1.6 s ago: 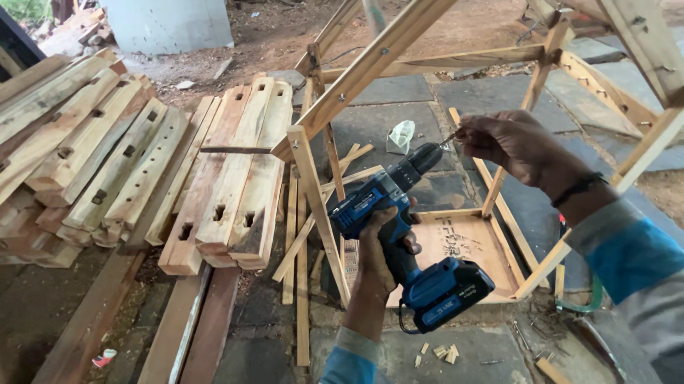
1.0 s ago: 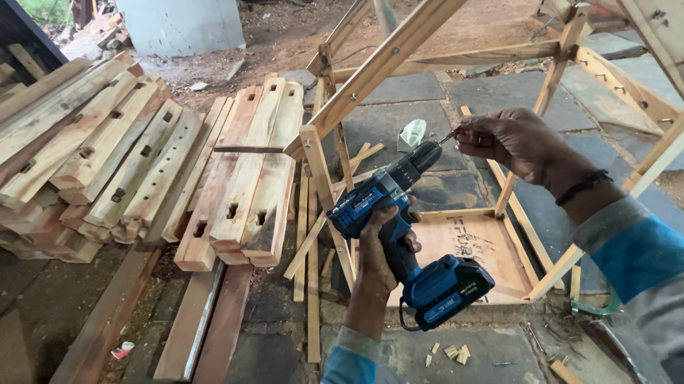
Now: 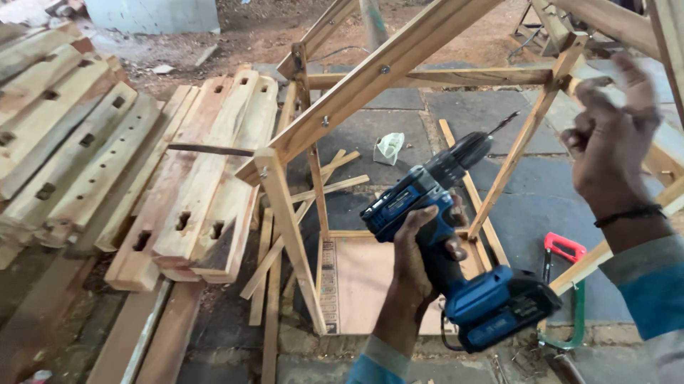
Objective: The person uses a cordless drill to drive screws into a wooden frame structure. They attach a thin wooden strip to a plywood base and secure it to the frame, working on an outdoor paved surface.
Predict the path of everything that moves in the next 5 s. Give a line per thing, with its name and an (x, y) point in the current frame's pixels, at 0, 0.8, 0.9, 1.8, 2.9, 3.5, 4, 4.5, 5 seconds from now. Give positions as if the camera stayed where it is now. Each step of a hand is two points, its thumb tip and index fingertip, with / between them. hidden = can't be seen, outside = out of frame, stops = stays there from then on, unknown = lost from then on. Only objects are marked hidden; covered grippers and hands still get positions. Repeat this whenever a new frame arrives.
blue and black cordless drill: (440, 237) (514, 197) (515, 196) (519, 198) (516, 196) (518, 200) (415, 314) (397, 371) (391, 315)
left hand: (433, 210)/(451, 200) (499, 172)/(526, 165) (499, 172)/(529, 164) (503, 173)/(533, 165) (503, 169)/(531, 164) (495, 172)/(529, 167) (410, 286)/(419, 284) (395, 339)/(398, 342) (385, 292)/(388, 295)
right hand: (585, 93)/(613, 73) (646, 59)/(629, 94) (647, 58)/(629, 80) (639, 64)/(634, 65) (615, 76)/(622, 57) (630, 89)/(625, 121) (477, 253)/(469, 253) (414, 358)/(411, 363) (448, 284)/(446, 280)

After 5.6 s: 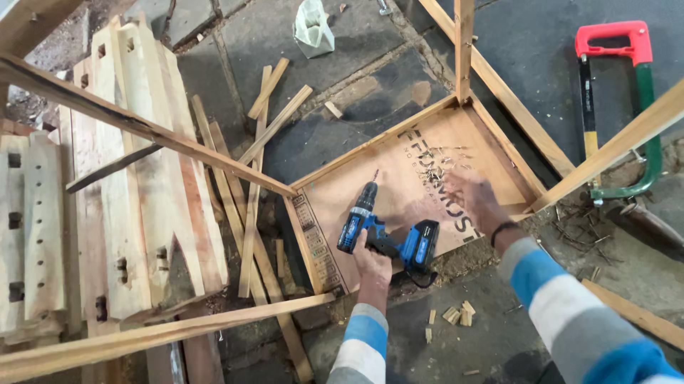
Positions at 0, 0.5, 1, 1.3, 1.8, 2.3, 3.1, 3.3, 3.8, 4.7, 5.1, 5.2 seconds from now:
blue and black cordless drill: (383, 237) (372, 246) (372, 246) (372, 246) (378, 236) (393, 230) (389, 232) (380, 230) (375, 227) (372, 230) (374, 225) (371, 222)
left hand: (360, 223)/(368, 220) (385, 233)/(391, 223) (319, 340)/(363, 298) (318, 324)/(333, 305) (336, 302)/(344, 294) (368, 219)/(369, 212) (391, 141)/(398, 147) (335, 189)/(339, 188) (321, 194)/(326, 196) (315, 200)/(323, 202) (310, 213)/(319, 211) (312, 230)/(313, 222)
right hand: (448, 177)/(441, 173) (413, 213)/(398, 199) (353, 271)/(324, 279) (351, 346)/(350, 328) (381, 260)/(384, 230) (371, 241)/(378, 223) (372, 250)/(382, 237) (365, 248)/(378, 211) (384, 246)/(353, 222) (384, 244)/(350, 217) (382, 241)/(367, 216) (379, 239)/(367, 213)

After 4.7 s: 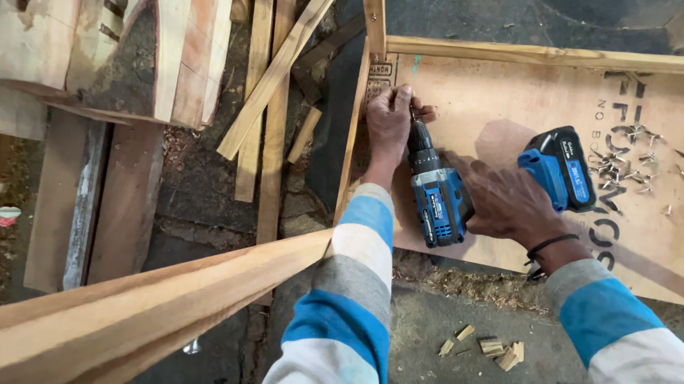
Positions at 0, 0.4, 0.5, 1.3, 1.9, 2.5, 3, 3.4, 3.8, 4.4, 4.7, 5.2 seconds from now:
blue and black cordless drill: (476, 189) (479, 183) (481, 176) (455, 162) (455, 162) (454, 161) (455, 161) (456, 160) (457, 158) (453, 163) stops
left hand: (406, 86)/(414, 97) (392, 103)/(399, 107) (387, 131)/(389, 118) (437, 204)/(386, 151) (437, 203)/(388, 149) (435, 203)/(389, 150) (433, 201)/(385, 157) (434, 200)/(385, 156) (432, 198)/(387, 159) (434, 196)/(388, 156) stops
right hand: (475, 216)/(449, 148) (469, 209)/(475, 162) (468, 204)/(480, 159) (442, 186)/(454, 141) (444, 182)/(456, 137) (443, 183)/(456, 137) (441, 181)/(458, 143) (443, 181)/(455, 145) (438, 185)/(451, 126) (433, 181)/(450, 140) (434, 180)/(450, 141) (444, 178)/(454, 144)

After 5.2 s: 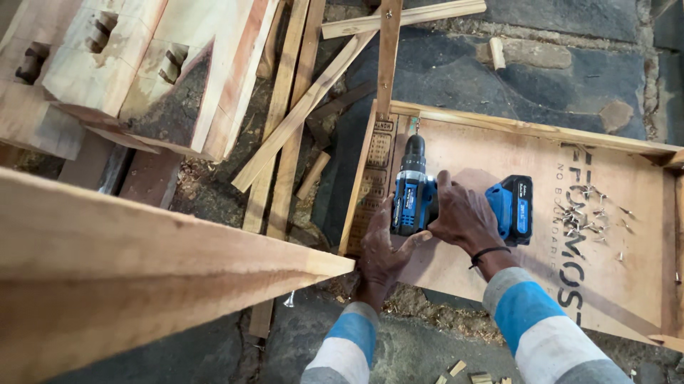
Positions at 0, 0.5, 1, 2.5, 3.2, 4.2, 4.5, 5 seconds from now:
blue and black cordless drill: (449, 204) (450, 203) (448, 204) (535, 263) (541, 267) (541, 266) (543, 269) (663, 286)
left hand: (430, 235)/(387, 195) (427, 231)/(388, 195) (429, 230)/(389, 192) (504, 281)/(475, 233) (509, 305)/(487, 241) (509, 303)/(485, 239) (502, 270)/(470, 229) (492, 253)/(469, 223)
right hand: (437, 220)/(446, 191) (432, 226)/(446, 184) (427, 223)/(449, 181) (623, 220)/(632, 227) (529, 156)/(524, 155) (523, 280)/(524, 221) (523, 284)/(537, 230) (639, 276)/(647, 246)

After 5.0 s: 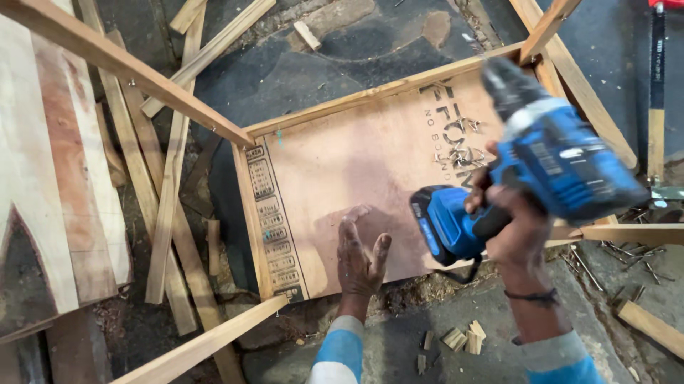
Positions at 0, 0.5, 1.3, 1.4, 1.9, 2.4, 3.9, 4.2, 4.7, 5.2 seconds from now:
blue and black cordless drill: (518, 187) (492, 179) (493, 175) (493, 175) (494, 174) (485, 166) (477, 153) (476, 151) (478, 149) (512, 181)
left hand: (388, 230)/(363, 210) (382, 228)/(369, 206) (383, 229)/(372, 207) (383, 228)/(372, 206) (382, 231)/(371, 207) (414, 240)/(398, 195) (425, 68)/(431, 52) stops
right hand: (494, 190)/(492, 155) (500, 164)/(490, 150) (499, 156)/(487, 143) (498, 155)/(488, 142) (499, 155)/(489, 140) (487, 148)/(480, 141) (474, 137)/(468, 130) (472, 135)/(466, 128) (476, 134)/(465, 120) (516, 171)/(497, 152)

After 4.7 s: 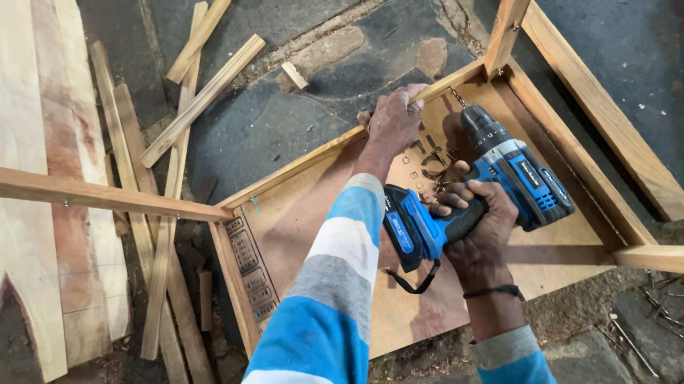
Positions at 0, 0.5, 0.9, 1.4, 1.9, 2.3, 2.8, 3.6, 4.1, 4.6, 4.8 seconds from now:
blue and black cordless drill: (480, 201) (523, 240) (537, 242) (535, 246) (539, 243) (537, 247) (534, 244) (530, 245) (526, 246) (514, 242) (487, 299)
left hand: (418, 102)/(425, 85) (416, 104)/(425, 83) (419, 151)/(423, 133) (421, 160)/(429, 149) (391, 187)/(386, 173) (380, 183)/(369, 184) (431, 126)/(431, 127) (440, 112)/(437, 129) (442, 115)/(437, 131) (393, 179)/(383, 178) (336, 253)/(307, 232)
right hand: (475, 183)/(463, 166) (526, 229)/(503, 202) (543, 237)/(513, 209) (543, 238)/(510, 211) (542, 237)/(512, 211) (544, 238)/(512, 214) (538, 240)/(505, 216) (536, 242)/(502, 218) (534, 242)/(500, 219) (517, 228)/(489, 217) (490, 219)/(464, 209)

